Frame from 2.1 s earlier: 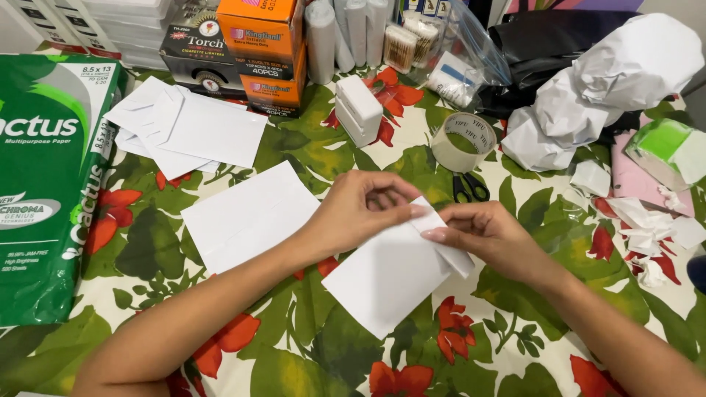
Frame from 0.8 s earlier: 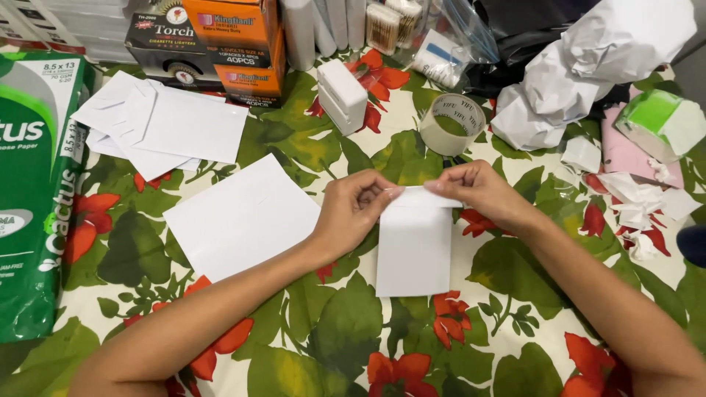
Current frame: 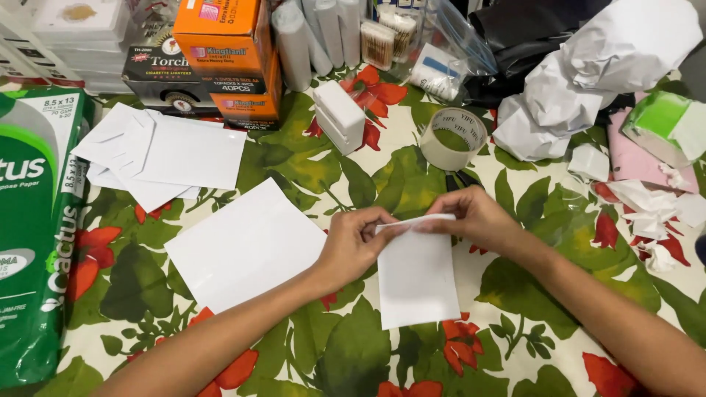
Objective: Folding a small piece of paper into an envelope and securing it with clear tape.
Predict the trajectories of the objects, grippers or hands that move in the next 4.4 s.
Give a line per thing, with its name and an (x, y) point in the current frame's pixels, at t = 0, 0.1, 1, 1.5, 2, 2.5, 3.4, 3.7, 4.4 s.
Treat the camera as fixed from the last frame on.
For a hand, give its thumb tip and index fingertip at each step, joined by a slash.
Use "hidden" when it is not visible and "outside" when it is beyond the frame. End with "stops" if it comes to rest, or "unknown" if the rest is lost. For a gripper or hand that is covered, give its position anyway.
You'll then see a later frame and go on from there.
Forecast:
small white folded paper envelope: (417, 272) (416, 267) (421, 266) (419, 284) (430, 291) (414, 273) (397, 273) (389, 245) (390, 277)
left hand: (403, 229)/(404, 227) (399, 225)/(397, 223) (398, 223)/(397, 222) (407, 233)/(408, 234) (406, 237)/(407, 239) (396, 227)/(397, 228) (387, 208)/(393, 211) (379, 219)/(384, 208) (391, 236)/(395, 232)
right hand: (421, 232)/(420, 225) (424, 227)/(422, 220) (442, 209)/(430, 203) (419, 229)/(413, 225) (426, 223)/(433, 236) (428, 224)/(425, 219) (418, 236)/(410, 234) (423, 215)/(418, 212) (412, 234)/(412, 236)

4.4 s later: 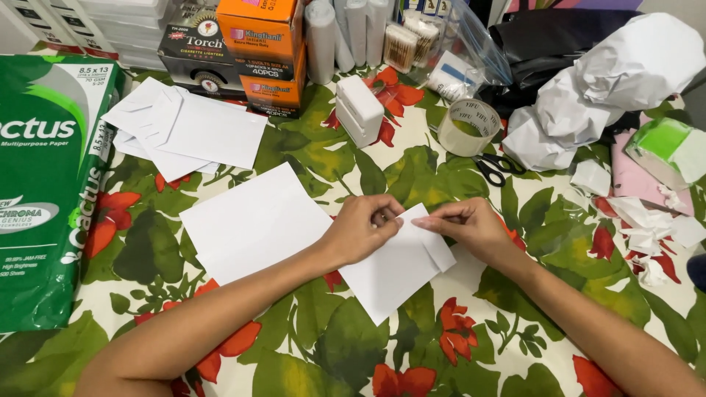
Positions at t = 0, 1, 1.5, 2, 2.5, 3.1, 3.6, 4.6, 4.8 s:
small white folded paper envelope: (395, 264) (393, 267) (392, 275) (390, 288) (393, 284) (390, 240) (398, 230) (401, 245) (384, 209)
left hand: (400, 225)/(403, 222) (406, 217)/(407, 228) (411, 227)/(407, 225) (418, 230)/(419, 234) (418, 225)/(417, 223) (388, 180)/(386, 180) (390, 183)/(385, 187) (400, 197)/(398, 203) (366, 159)/(368, 172)
right hand: (420, 224)/(419, 227) (416, 231)/(419, 242) (415, 240)/(419, 249) (411, 253)/(414, 260) (409, 241)/(412, 246) (433, 212)/(432, 212) (438, 196)/(432, 200) (442, 204)/(444, 205) (474, 170)/(468, 179)

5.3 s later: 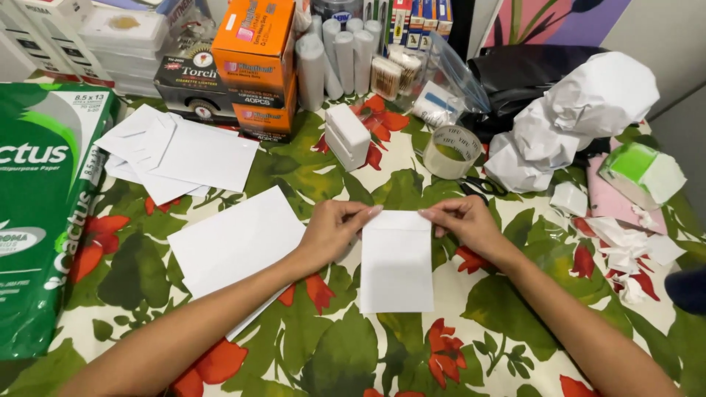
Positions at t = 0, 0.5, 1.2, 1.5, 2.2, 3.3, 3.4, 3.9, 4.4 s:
small white folded paper envelope: (397, 261) (390, 258) (403, 251) (415, 257) (377, 230) (366, 222) stops
left hand: (378, 208)/(383, 219) (370, 200)/(375, 215) (398, 257)/(405, 221) (406, 252)/(420, 229) (354, 256)/(374, 234) (395, 287)/(388, 243) stops
right hand: (423, 214)/(420, 217) (429, 215)/(418, 213) (419, 231)/(429, 193) (423, 236)/(426, 208) (423, 259)/(420, 255) (419, 263)/(403, 242) (417, 262)/(401, 241) (403, 262)/(393, 243) (414, 254)/(403, 245)

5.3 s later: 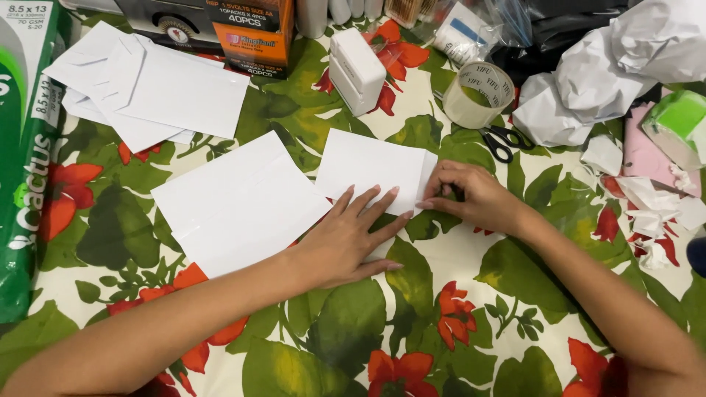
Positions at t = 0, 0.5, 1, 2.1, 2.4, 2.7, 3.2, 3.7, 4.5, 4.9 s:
right hand: (425, 206)/(425, 200) (425, 207)/(429, 199) (426, 204)/(428, 199) (425, 203)/(429, 199) (426, 202)/(430, 198) (426, 202)/(431, 198) (426, 202)/(431, 198) (424, 203)/(429, 199) (441, 235)/(418, 211) (453, 240)/(447, 188)

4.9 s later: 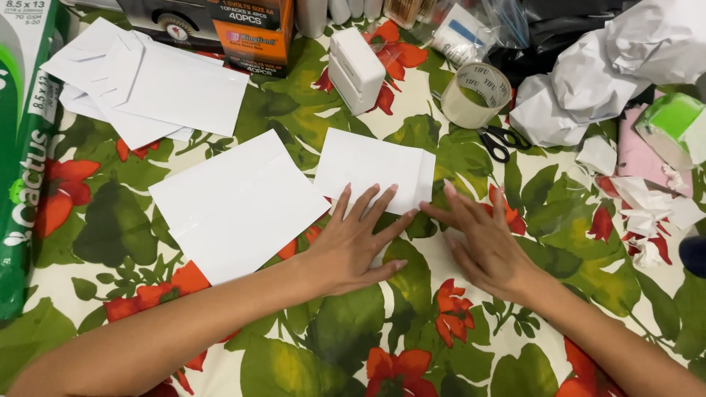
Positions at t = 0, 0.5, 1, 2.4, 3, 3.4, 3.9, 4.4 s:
small white folded paper envelope: (374, 172) (374, 173) (372, 177) (440, 192) (421, 197) (404, 202) (389, 216) (389, 209)
left hand: (402, 263)/(411, 218) (400, 264)/(409, 219) (406, 272)/(413, 220) (500, 128)/(497, 139) (488, 133)/(484, 144) (482, 146)/(471, 157) (478, 184)/(454, 196) (471, 180)/(445, 197)
right hand: (451, 239)/(445, 187) (457, 235)/(464, 165) (438, 180)/(446, 172) (526, 140)/(544, 125) (513, 156)/(497, 160) (512, 150)/(504, 130) (464, 204)/(455, 206) (460, 201)/(449, 204)

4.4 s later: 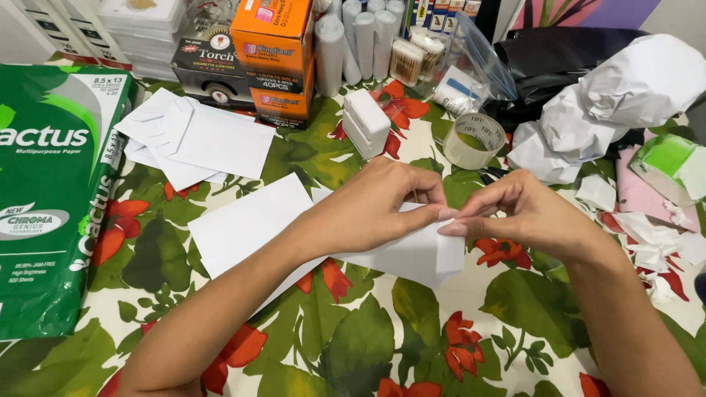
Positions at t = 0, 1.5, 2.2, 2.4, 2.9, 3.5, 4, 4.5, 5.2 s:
small white folded paper envelope: (389, 237) (400, 229) (415, 235) (425, 235) (445, 223) (440, 199) (436, 191) (415, 236) (435, 229)
left hand: (454, 210)/(435, 226) (449, 212)/(440, 221) (456, 204)/(439, 214) (462, 191)/(442, 203) (459, 175)/(453, 190) (454, 166)/(442, 130) (432, 145)/(440, 148) (446, 171)/(474, 180) (447, 161)/(468, 139)
right hand: (452, 231)/(444, 234) (457, 230)/(452, 231) (471, 212)/(472, 222) (491, 196)/(481, 214) (480, 177)/(475, 202) (482, 191)/(476, 151) (491, 179)/(487, 132) (473, 217)/(475, 175) (502, 173)/(512, 157)

